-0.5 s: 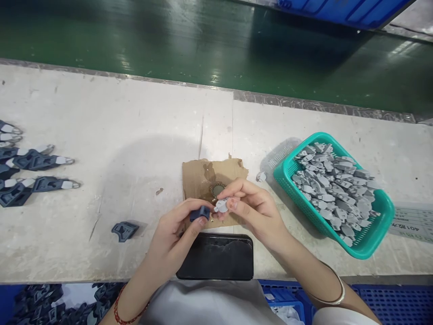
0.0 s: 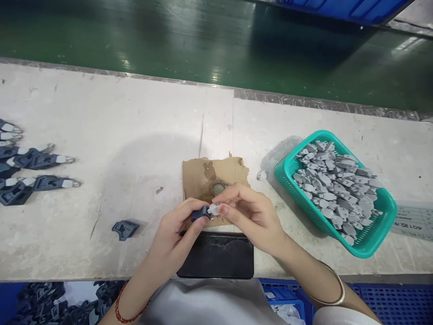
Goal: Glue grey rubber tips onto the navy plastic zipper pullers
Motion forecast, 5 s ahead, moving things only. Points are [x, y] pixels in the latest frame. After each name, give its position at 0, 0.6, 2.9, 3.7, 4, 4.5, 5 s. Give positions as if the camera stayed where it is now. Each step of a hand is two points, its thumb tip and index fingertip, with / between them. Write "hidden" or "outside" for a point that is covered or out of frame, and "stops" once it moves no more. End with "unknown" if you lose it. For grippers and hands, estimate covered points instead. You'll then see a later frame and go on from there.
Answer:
navy plastic zipper puller: [200, 214] [197, 216] [45, 194] stops
grey rubber tip: [214, 209] [208, 213] [69, 189] stops
navy plastic zipper puller: [125, 229] [125, 229] [125, 229] [181, 216] [193, 213] [202, 214] [203, 210]
grey rubber tip: hidden hidden [252, 175] [225, 188] [230, 185] [234, 201] [222, 201]
left hand: [205, 215]/[218, 210] [202, 215]/[213, 216] [95, 218]/[91, 203] [192, 220]/[183, 206] [196, 215]/[196, 206] [207, 214]/[207, 209] [207, 210]/[214, 206]
right hand: [218, 207]/[213, 207] [212, 210]/[210, 214] [253, 165]/[255, 178] [224, 183]/[231, 198] [228, 176]/[233, 190] [239, 193]/[232, 197] [225, 190]/[225, 201]

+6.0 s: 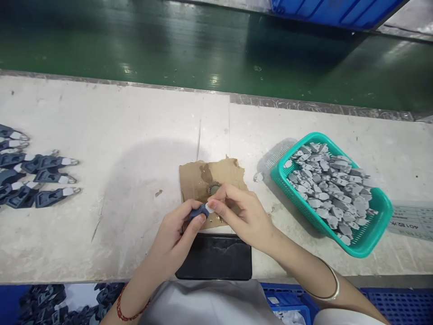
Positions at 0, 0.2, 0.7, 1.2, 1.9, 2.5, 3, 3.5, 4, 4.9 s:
navy plastic zipper puller: [198, 214] [199, 215] [188, 232] [58, 222] [53, 227] stops
grey rubber tip: [210, 208] [212, 211] [204, 224] [148, 222] [77, 221] stops
handful of navy zipper pullers: hidden hidden hidden hidden hidden outside [104, 323] outside outside [104, 214]
left hand: [202, 213]/[209, 216] [203, 213]/[207, 224] [193, 232]/[200, 241] [76, 211]/[69, 224] outside outside outside/[95, 322] outside/[92, 319] outside/[85, 314] [73, 210]/[107, 194]
right hand: [208, 201]/[214, 212] [211, 203]/[222, 221] [201, 224]/[211, 241] [215, 212]/[208, 215] outside/[102, 279] outside/[108, 291] outside/[110, 294] outside/[99, 309] outside [80, 225]/[92, 188]

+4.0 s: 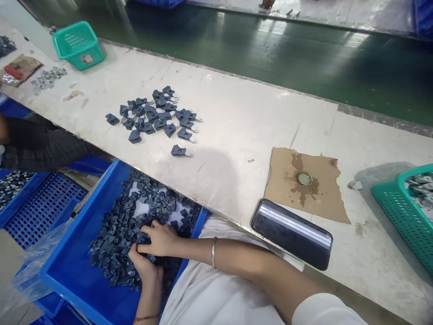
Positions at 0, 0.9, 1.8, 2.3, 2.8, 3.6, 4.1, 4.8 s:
handful of navy zipper pullers: [146, 244] [225, 150] [221, 153] stops
navy plastic zipper puller: hidden hidden [252, 125] [252, 125] [252, 125] [253, 102] [302, 165] [277, 186]
navy plastic zipper puller: hidden hidden [236, 197] [236, 197] [244, 189] [266, 152] stops
pile of grey-tipped navy pullers: [152, 114] [152, 114] [152, 114] [149, 110] [198, 87] stops
left hand: [144, 230]/[146, 228] [222, 135]/[230, 138] [196, 136]/[201, 126] [187, 122]/[189, 117] [206, 111]/[207, 109] [260, 107]/[251, 102] [324, 161]/[297, 157] [290, 189]/[277, 180]
right hand: [134, 251]/[139, 233] [224, 145]/[227, 129] [241, 164]/[246, 142] [240, 198]/[235, 182] [247, 194]/[240, 183] [307, 156]/[294, 146] [425, 186]/[397, 182] outside/[432, 172]

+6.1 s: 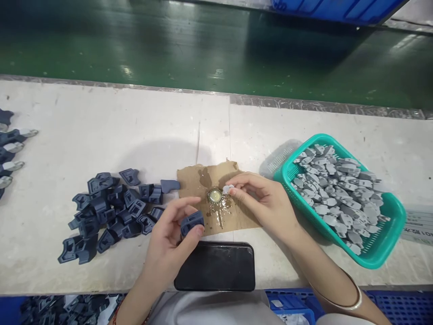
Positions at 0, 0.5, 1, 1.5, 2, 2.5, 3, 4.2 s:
navy plastic zipper puller: [192, 223] [198, 220] [201, 225] [202, 228] [198, 230] [197, 236] [184, 238] [167, 160]
grey rubber tip: [228, 190] [229, 191] [217, 212] [214, 220] [212, 222] [213, 234] [199, 240] [176, 152]
left hand: [201, 223]/[202, 208] [199, 217]/[209, 215] [203, 224]/[208, 237] [206, 226]/[220, 226] [204, 224]/[208, 246] [212, 230]/[211, 255] [211, 239]/[195, 255] [174, 190]/[177, 184]
right hand: [227, 189]/[225, 190] [229, 191]/[228, 189] [222, 210]/[216, 208] [216, 218]/[211, 220] [213, 225]/[208, 224] [216, 240]/[217, 241] [257, 215]/[244, 214] [294, 184]/[282, 187]

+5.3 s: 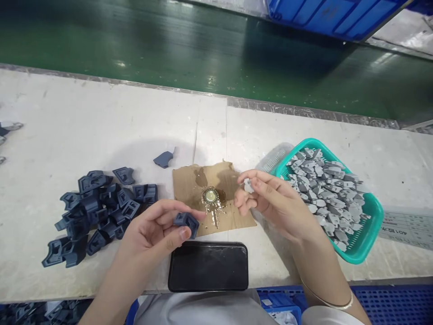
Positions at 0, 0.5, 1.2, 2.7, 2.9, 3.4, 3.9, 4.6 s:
navy plastic zipper puller: [187, 224] [186, 225] [189, 225] [191, 219] [191, 219] [193, 221] [192, 222] [203, 230]
grey rubber tip: [248, 185] [229, 191] [215, 195] [220, 199] [214, 209] [206, 214] [208, 216] [224, 225]
left hand: [194, 218]/[189, 216] [191, 215]/[195, 210] [197, 220]/[193, 218] [193, 218]/[201, 220] [193, 218]/[202, 222] [195, 220]/[205, 220] [196, 220]/[203, 224] [203, 226]/[211, 225]
right hand: [247, 179]/[237, 184] [226, 186]/[225, 192] [218, 196]/[213, 201] [224, 194]/[219, 197] [217, 204]/[212, 206] [212, 211]/[205, 216] [209, 213]/[205, 211] [240, 217]/[229, 228]

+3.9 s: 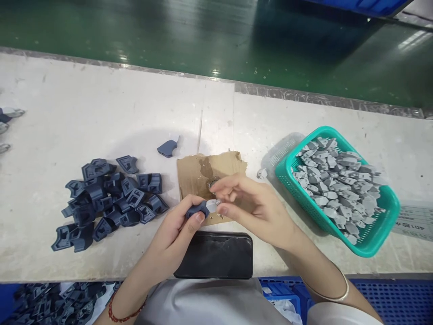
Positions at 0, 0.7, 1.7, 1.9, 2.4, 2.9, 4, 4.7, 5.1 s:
navy plastic zipper puller: [198, 211] [209, 219] [167, 138] stops
grey rubber tip: [213, 206] [232, 214] [181, 135] stops
navy plastic zipper puller: hidden hidden hidden hidden [158, 182] [191, 204] [202, 209] [200, 210] [206, 214]
grey rubber tip: hidden hidden hidden [307, 157] [236, 183] [216, 187] [217, 200] [212, 205] [220, 209]
left hand: [201, 209]/[209, 213] [210, 214]/[217, 215] [156, 156]/[156, 137] [154, 187]/[159, 169] [163, 190]/[162, 179] [190, 202]/[193, 186] [209, 208]/[212, 209] [208, 207]/[213, 211] [218, 211]/[221, 218]
right hand: [215, 202]/[211, 200] [251, 205]/[236, 217] [295, 165]/[293, 164] [305, 160]/[300, 148] [236, 175]/[239, 188] [218, 185]/[222, 199] [216, 190]/[220, 202] [212, 197]/[215, 207] [221, 198]/[229, 220]

